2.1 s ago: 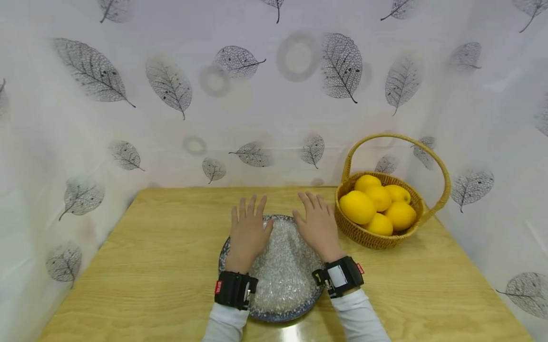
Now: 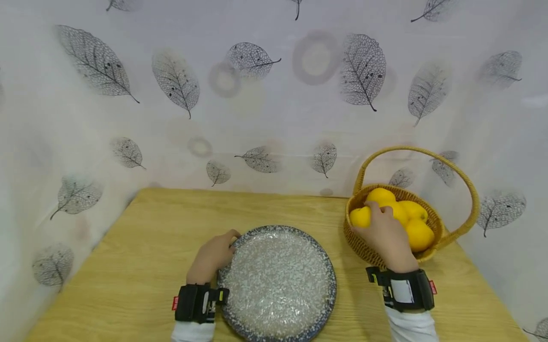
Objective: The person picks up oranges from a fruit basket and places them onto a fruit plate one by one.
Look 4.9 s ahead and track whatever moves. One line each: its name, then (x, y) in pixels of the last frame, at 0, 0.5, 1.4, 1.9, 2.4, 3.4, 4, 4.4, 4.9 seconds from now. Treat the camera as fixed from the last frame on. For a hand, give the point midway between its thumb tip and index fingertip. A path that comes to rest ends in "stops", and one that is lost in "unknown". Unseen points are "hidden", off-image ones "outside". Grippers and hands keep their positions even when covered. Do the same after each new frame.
yellow-orange citrus fruit: (366, 219) (363, 214) (284, 229) (276, 239) (279, 236) stops
right hand: (360, 215) (357, 210) (275, 228) (273, 235) (276, 232) (281, 228) (334, 200) (369, 206) (383, 210)

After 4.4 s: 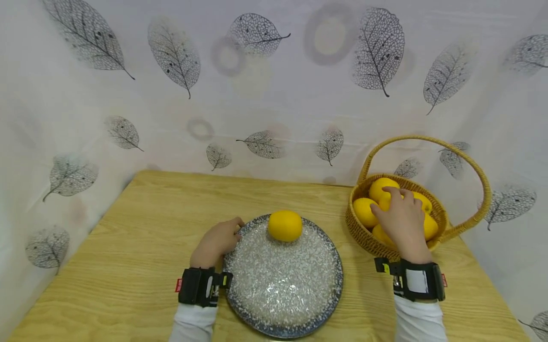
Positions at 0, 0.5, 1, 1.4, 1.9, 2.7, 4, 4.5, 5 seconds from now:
yellow-orange citrus fruit: (395, 205) (394, 204) (394, 203) (396, 203) (396, 203) (394, 198) (255, 232) (252, 239) (251, 240)
right hand: (376, 198) (390, 202) (389, 201) (392, 199) (391, 199) (389, 191) (249, 235) (245, 242) (244, 245)

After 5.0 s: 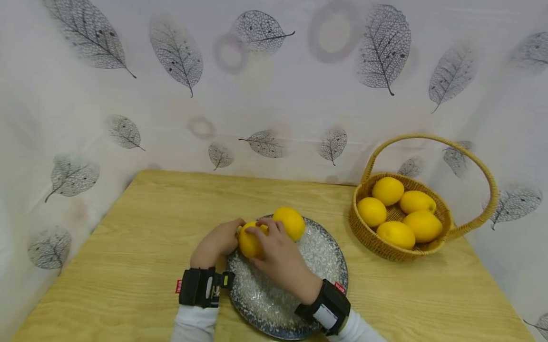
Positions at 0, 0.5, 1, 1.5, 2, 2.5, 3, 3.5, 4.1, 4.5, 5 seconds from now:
yellow-orange citrus fruit: (423, 226) (423, 226) (423, 226) (423, 226) (423, 226) (423, 226) (428, 222) (416, 220) (419, 211) (387, 203) (329, 232)
right hand: (247, 246) (249, 246) (252, 246) (254, 245) (285, 214) (380, 193) (418, 210) (413, 212) (415, 201) (379, 196) (323, 229)

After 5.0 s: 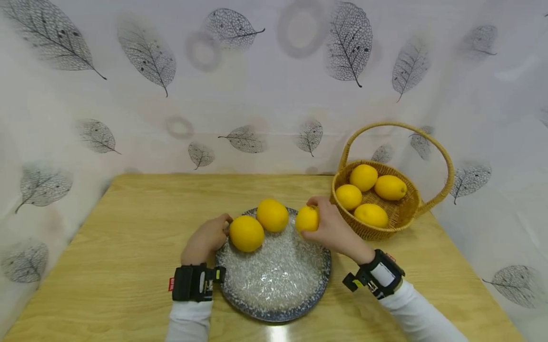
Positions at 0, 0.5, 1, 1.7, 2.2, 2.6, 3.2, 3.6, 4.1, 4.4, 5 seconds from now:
yellow-orange citrus fruit: (371, 216) (371, 216) (371, 216) (371, 216) (371, 216) (370, 216) (373, 218) (373, 218) (373, 216) (373, 210) (291, 236)
right hand: (305, 218) (296, 221) (295, 220) (319, 205) (359, 196) (359, 213) (361, 214) (362, 214) (362, 212) (362, 206) (280, 237)

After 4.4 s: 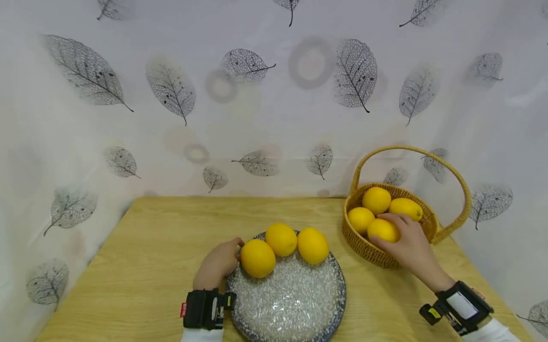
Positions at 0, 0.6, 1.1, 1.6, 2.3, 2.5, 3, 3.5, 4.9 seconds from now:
yellow-orange citrus fruit: (384, 232) (302, 257) (256, 294) (255, 298) (255, 296) (258, 295) (259, 290) stops
right hand: (374, 228) (291, 258) (242, 302) (241, 308) (244, 299) (246, 297) (274, 256) (346, 208) (358, 214)

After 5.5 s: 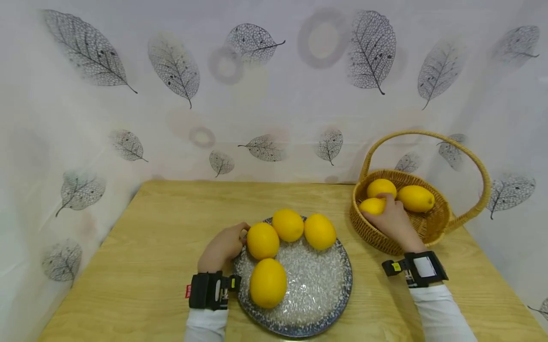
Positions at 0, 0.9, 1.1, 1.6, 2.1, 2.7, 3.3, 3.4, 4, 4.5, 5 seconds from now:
yellow-orange citrus fruit: (374, 208) (313, 236) (300, 261) (295, 274) (294, 270) stops
right hand: (372, 203) (307, 236) (292, 265) (287, 281) (287, 277) (287, 275) (355, 182) (375, 172) (402, 196) stops

